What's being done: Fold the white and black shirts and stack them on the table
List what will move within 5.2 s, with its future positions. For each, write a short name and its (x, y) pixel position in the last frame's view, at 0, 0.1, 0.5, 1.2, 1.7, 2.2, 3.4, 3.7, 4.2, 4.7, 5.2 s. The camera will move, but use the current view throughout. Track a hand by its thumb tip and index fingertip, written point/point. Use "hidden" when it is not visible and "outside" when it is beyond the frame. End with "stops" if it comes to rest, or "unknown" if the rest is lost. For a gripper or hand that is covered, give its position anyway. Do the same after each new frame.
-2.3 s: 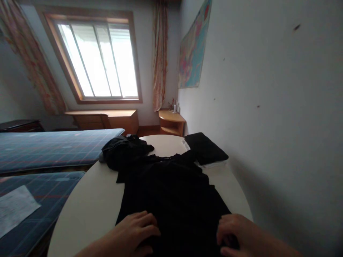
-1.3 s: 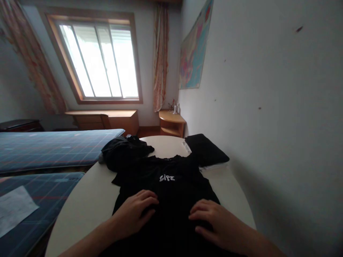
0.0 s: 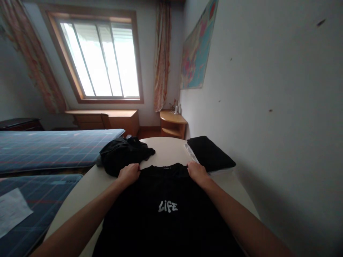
black T-shirt with white LIFE lettering and yellow print: (168, 218) (168, 217) (162, 207) (164, 209) (166, 208) (166, 209) (166, 211) (165, 209) stops
left hand: (139, 171)/(139, 171) (137, 168)/(137, 169) (137, 160)/(138, 158) (163, 178)/(162, 166) (173, 183)/(173, 172) (172, 184)/(177, 182) (179, 197)/(184, 185) (177, 188)/(179, 180) (165, 177)/(162, 168) (156, 172)/(150, 163) (159, 173)/(151, 163)
right hand: (189, 167)/(188, 169) (189, 164)/(188, 166) (182, 153)/(182, 153) (181, 178)/(182, 178) (194, 159)/(192, 162) (193, 177)/(190, 172) (196, 183)/(192, 176) (181, 183)/(182, 172) (169, 168)/(172, 160) (167, 168)/(169, 161) (182, 179)/(183, 169)

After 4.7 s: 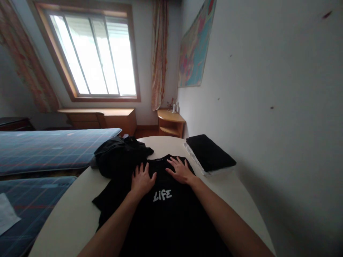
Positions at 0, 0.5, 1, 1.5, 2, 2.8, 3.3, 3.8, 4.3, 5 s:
left hand: (155, 173)/(148, 164) (157, 173)/(149, 163) (147, 171)/(149, 165) (113, 183)/(111, 180) (105, 211)/(106, 201) (105, 204)/(108, 197) (149, 186)/(146, 175) (157, 176)/(151, 167) (161, 175)/(155, 165) (174, 168)/(175, 158)
right hand: (166, 168)/(168, 160) (182, 179)/(183, 169) (184, 177)/(183, 170) (194, 177)/(192, 173) (214, 200)/(217, 205) (215, 198)/(217, 201) (185, 238)/(176, 207) outside/(168, 248) (174, 188)/(175, 172) (190, 176)/(189, 172)

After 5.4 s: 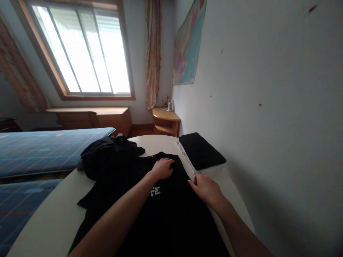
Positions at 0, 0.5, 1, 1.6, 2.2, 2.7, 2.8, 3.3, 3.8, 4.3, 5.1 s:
black T-shirt with white LIFE lettering and yellow print: (152, 208) (152, 209) (152, 208) (147, 211) (145, 212) (140, 212) (139, 211) (140, 208) (140, 204) stops
left hand: (172, 169)/(174, 162) (179, 170)/(188, 164) (178, 164)/(174, 157) (163, 163)/(164, 160) (163, 165)/(163, 159) (157, 165)/(158, 161) (156, 163)/(156, 162) (156, 167)/(156, 161) stops
right hand: (191, 181)/(195, 185) (189, 183)/(193, 184) (179, 193)/(178, 188) (181, 211)/(178, 201) (189, 231)/(185, 224) outside/(154, 251) outside/(154, 247) (168, 166)/(167, 167) (165, 153)/(161, 153) (165, 155)/(162, 155) (161, 151)/(159, 153)

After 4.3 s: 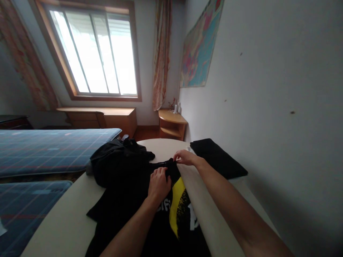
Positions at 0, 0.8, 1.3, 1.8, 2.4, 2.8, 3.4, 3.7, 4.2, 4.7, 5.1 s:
black T-shirt with white LIFE lettering and yellow print: (152, 218) (153, 217) (153, 217) (152, 219) (152, 224) (152, 223) (151, 223) (150, 223) (159, 215) (165, 214) (163, 216)
left hand: (168, 176)/(167, 169) (167, 175)/(167, 168) (170, 177)/(169, 166) (165, 174)/(170, 169) (167, 173)/(171, 168) (166, 173)/(170, 168) (169, 175)/(168, 167) (171, 176)/(170, 168) (181, 170)/(180, 164) (171, 168)/(171, 161) (203, 239)/(209, 231)
right hand: (176, 162)/(173, 162) (173, 158)/(171, 160) (169, 158)/(171, 158) (172, 177)/(177, 179) (184, 209)/(179, 209) (184, 216)/(177, 215) (170, 221)/(166, 202) (165, 234)/(165, 201) unknown

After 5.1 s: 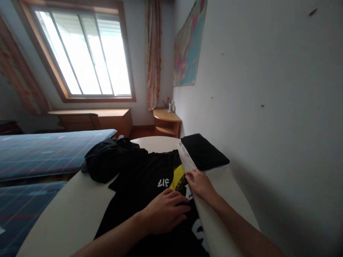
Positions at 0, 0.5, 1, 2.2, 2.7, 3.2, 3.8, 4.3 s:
black T-shirt with white LIFE lettering and yellow print: (153, 202) (154, 202) (166, 204) stops
left hand: (185, 215)/(191, 209) (200, 228)/(198, 227) (221, 233)/(219, 231) (122, 182)/(121, 181) (136, 186)/(141, 177) (132, 202)/(133, 189) (123, 197)/(126, 195) (122, 200)/(127, 197)
right hand: (187, 175)/(186, 174) (184, 173)/(185, 175) (193, 174)/(191, 173) (130, 187)/(137, 174) (149, 161)/(146, 161) (143, 178)/(147, 163) (155, 167)/(155, 169) (155, 172)/(153, 168)

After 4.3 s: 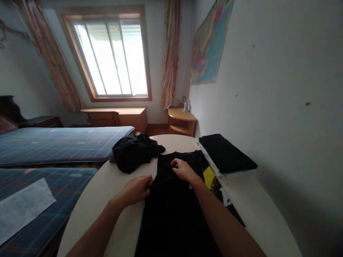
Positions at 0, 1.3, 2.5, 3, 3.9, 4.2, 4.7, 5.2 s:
left hand: (146, 190)/(149, 188) (153, 185)/(151, 188) (151, 184)/(151, 184) (152, 187)/(152, 187) (154, 185)/(154, 182) (155, 183)/(156, 183) (158, 185)/(158, 185) (163, 185)/(164, 185)
right hand: (174, 169)/(172, 165) (161, 158)/(159, 152) (151, 174)/(153, 165) (162, 160)/(166, 154) (152, 166)/(160, 157) (160, 164)/(160, 157) (158, 164)/(159, 156) (163, 160)/(163, 156)

